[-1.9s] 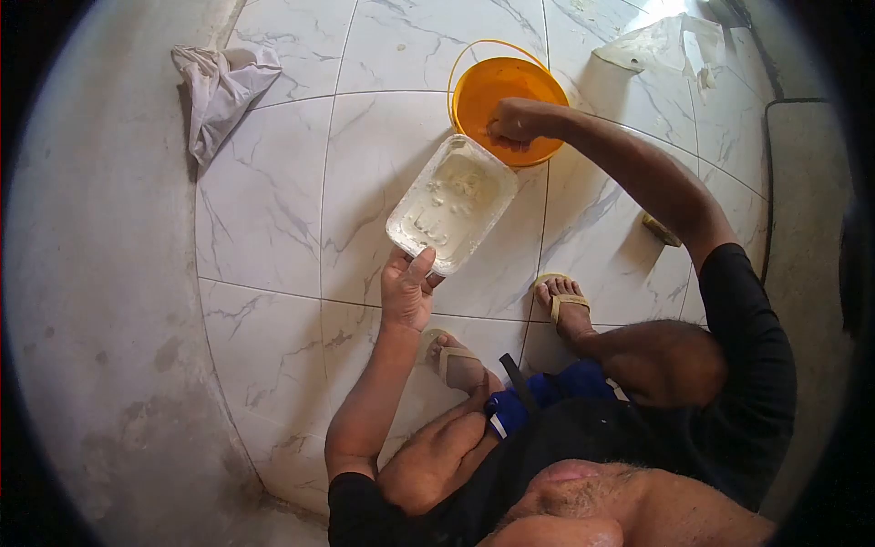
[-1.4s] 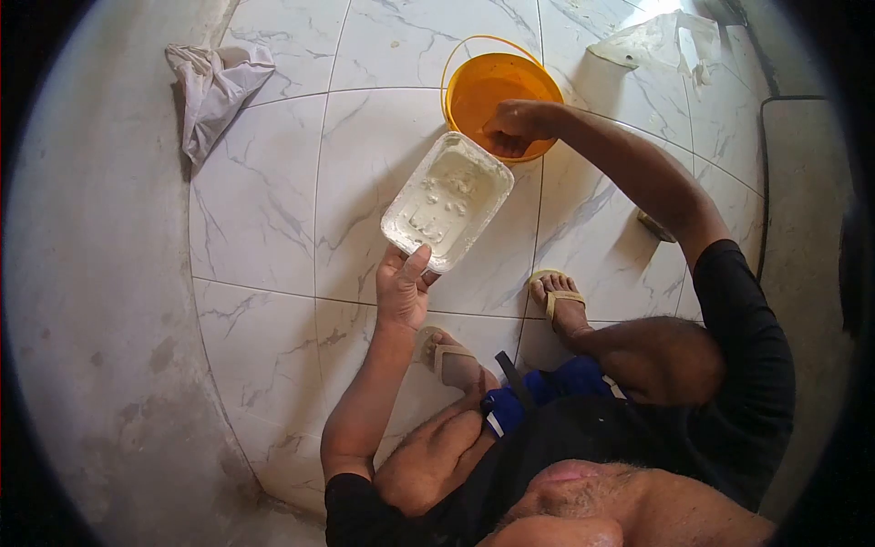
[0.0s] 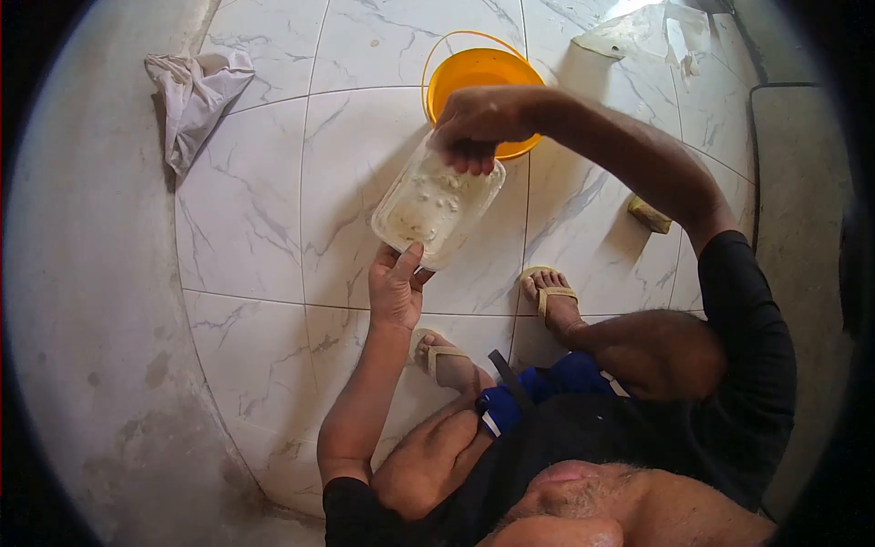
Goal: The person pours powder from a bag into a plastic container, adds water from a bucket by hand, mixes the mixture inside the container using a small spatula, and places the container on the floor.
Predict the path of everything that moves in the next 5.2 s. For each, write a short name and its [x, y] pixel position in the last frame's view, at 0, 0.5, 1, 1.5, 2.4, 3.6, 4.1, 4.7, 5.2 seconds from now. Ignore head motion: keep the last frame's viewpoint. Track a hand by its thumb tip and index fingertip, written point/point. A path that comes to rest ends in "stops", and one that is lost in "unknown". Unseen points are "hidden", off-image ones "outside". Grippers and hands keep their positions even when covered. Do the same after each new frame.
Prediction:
white rectangular plastic container: [435, 205] [430, 209] [429, 211] [422, 216] [351, 328] [419, 456] [411, 434] [408, 402] [415, 314]
small metal spatula: hidden hidden hidden hidden hidden hidden [307, 452] [392, 393] [423, 302]
left hand: [419, 245]/[406, 220] [417, 245]/[411, 222] [418, 246]/[412, 224] [416, 259]/[414, 236] [342, 345]/[335, 334] [440, 477]/[427, 455] [434, 454]/[421, 441] [417, 430]/[410, 410] [427, 347]/[417, 331]
right hand: [432, 146]/[456, 165] [427, 171]/[451, 167] [428, 180]/[415, 165] [447, 217]/[423, 212] [298, 316]/[283, 317] [322, 460]/[318, 457] [304, 464]/[292, 457] [403, 390]/[378, 387] [440, 310]/[427, 295]

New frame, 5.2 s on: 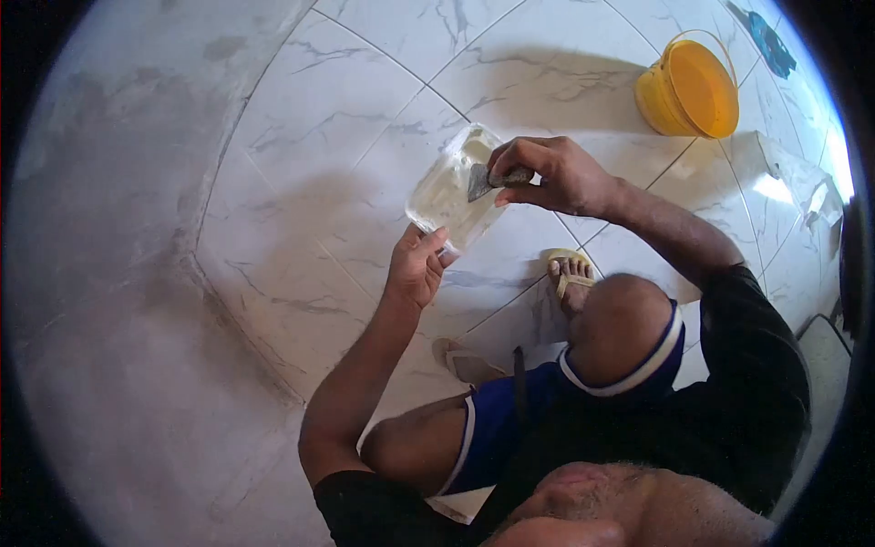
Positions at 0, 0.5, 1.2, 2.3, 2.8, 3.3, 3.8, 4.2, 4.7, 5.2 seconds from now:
white rectangular plastic container: [458, 189] [502, 190] [512, 192] [518, 187] [515, 179] [513, 178] [510, 172] [507, 161] [508, 169] [503, 163]
small metal spatula: [495, 178] [537, 177] [531, 178] [541, 181] [542, 167] [523, 177] [531, 165] [535, 159] [533, 159] [528, 150]
left hand: [442, 231]/[443, 208] [475, 228]/[475, 201] [485, 222]/[486, 197] [491, 219]/[488, 188] [485, 213]/[483, 178] [490, 208]/[487, 176] [485, 203]/[481, 171] [481, 197]/[477, 163] [484, 202]/[480, 171] [478, 196]/[474, 166]
right hand: [505, 201]/[506, 173] [540, 197]/[548, 169] [548, 201]/[542, 175] [553, 199]/[552, 182] [551, 188]/[552, 170] [535, 199]/[531, 183] [546, 187]/[544, 172] [545, 182]/[545, 165] [541, 178]/[542, 160] [540, 176]/[539, 157]

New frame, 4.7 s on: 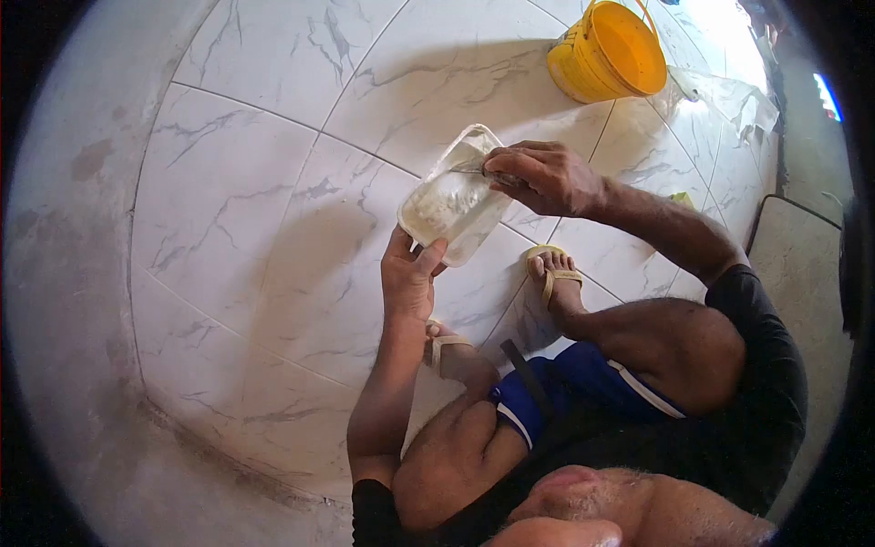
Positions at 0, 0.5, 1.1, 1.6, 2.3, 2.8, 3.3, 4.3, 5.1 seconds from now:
white rectangular plastic container: [455, 194] [448, 190] [443, 187] [441, 187] [441, 187] [432, 182] stops
small metal spatula: [485, 171] [475, 163] [468, 149] [468, 145] [468, 144] [469, 174] [458, 199] [458, 163] [464, 179]
left hand: [444, 241]/[423, 209] [435, 238]/[415, 206] [427, 241]/[409, 204] [425, 237]/[407, 207] [425, 238]/[406, 207] stops
right hand: [500, 189]/[496, 168] [499, 187]/[492, 166] [493, 172]/[488, 153] [500, 173]/[488, 154] [488, 162]/[481, 140] [486, 180]/[483, 157] [478, 209]/[471, 184] [472, 170]/[470, 147] [479, 190]/[478, 170]

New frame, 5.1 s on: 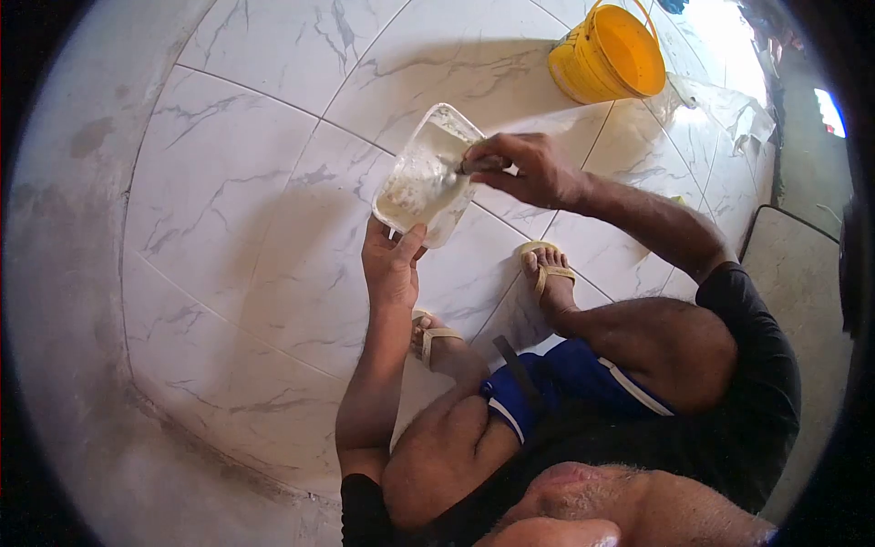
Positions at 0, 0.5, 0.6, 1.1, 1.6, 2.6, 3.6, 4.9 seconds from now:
white rectangular plastic container: [429, 174] [429, 174] [429, 174] [428, 175] [430, 177] [436, 180] [438, 188] [445, 204]
small metal spatula: [465, 168] [466, 163] [465, 145] [461, 165] [466, 159] [462, 168] [450, 152] [478, 206]
left hand: [423, 227]/[399, 195] [421, 226]/[397, 194] [422, 228]/[397, 195] [423, 228]/[398, 198] [425, 229]/[400, 199] [426, 233]/[406, 200] [426, 235]/[409, 205] [430, 242]/[417, 220]
right hand: [479, 179]/[479, 159] [482, 169]/[478, 149] [483, 162]/[479, 140] [479, 169]/[475, 148] [480, 172]/[479, 148] [477, 182]/[474, 160] [473, 168]/[466, 146] [493, 219]/[483, 203]

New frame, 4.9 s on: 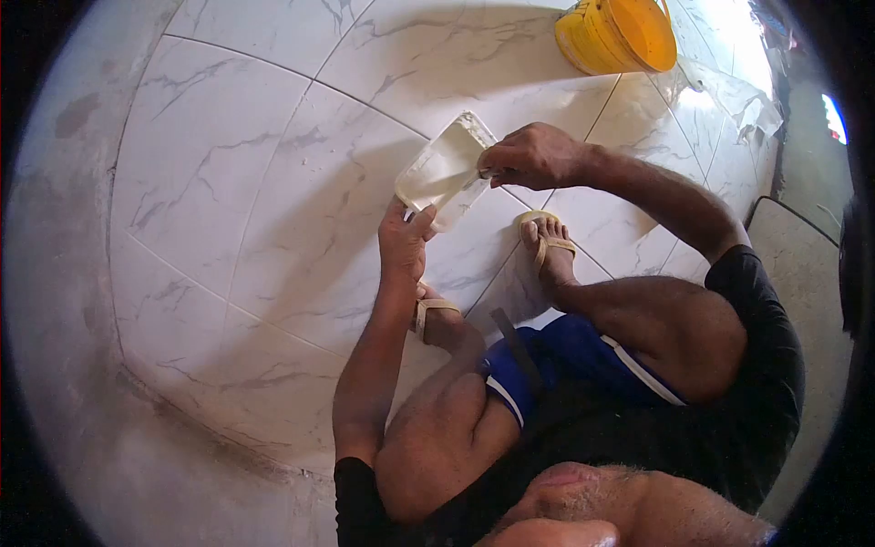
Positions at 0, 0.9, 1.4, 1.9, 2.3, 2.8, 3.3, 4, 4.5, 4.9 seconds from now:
white rectangular plastic container: [447, 170] [504, 206] stops
small metal spatula: [484, 172] [528, 220] [538, 215] [535, 219] [529, 217] [529, 217] [524, 198] [536, 207] [540, 215] [542, 212]
left hand: [432, 208]/[418, 186] [489, 239]/[479, 218] [489, 239]/[479, 219] [491, 239]/[482, 221] stops
right hand: [499, 185]/[490, 169] [548, 246]/[533, 227] [556, 232]/[546, 218] [554, 238]/[544, 221] [544, 238]/[534, 220] [547, 238]/[536, 220] [549, 218]/[536, 204] [553, 224]/[544, 208] [557, 235]/[548, 218] [560, 229]/[550, 213]

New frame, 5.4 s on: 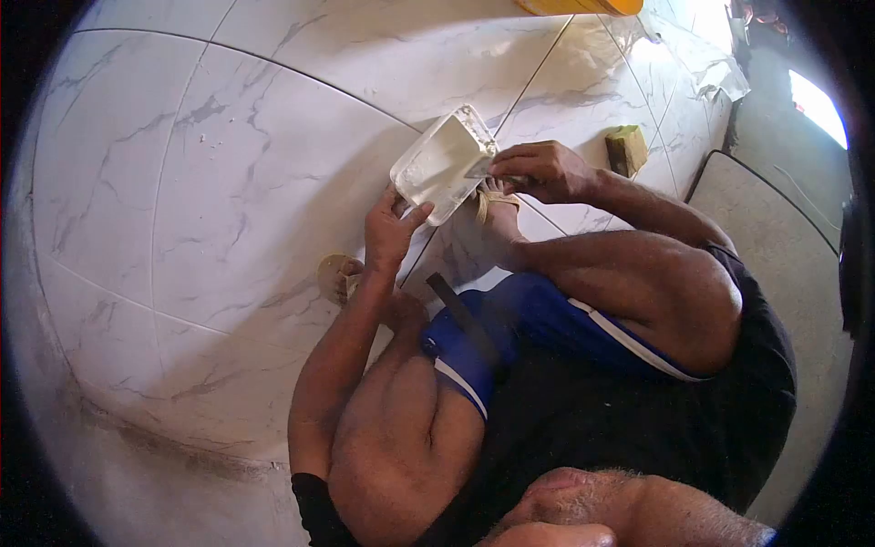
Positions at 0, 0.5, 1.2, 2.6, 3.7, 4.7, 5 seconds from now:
small metal spatula: [485, 172] [476, 178] [459, 154] [486, 171] [480, 159] [473, 181] [477, 172]
right hand: [508, 190]/[497, 171] [505, 205]/[490, 184] [487, 185]/[472, 162] [508, 193]/[494, 174] [502, 181]/[492, 161] [497, 208]/[484, 191] [500, 200]/[488, 183]

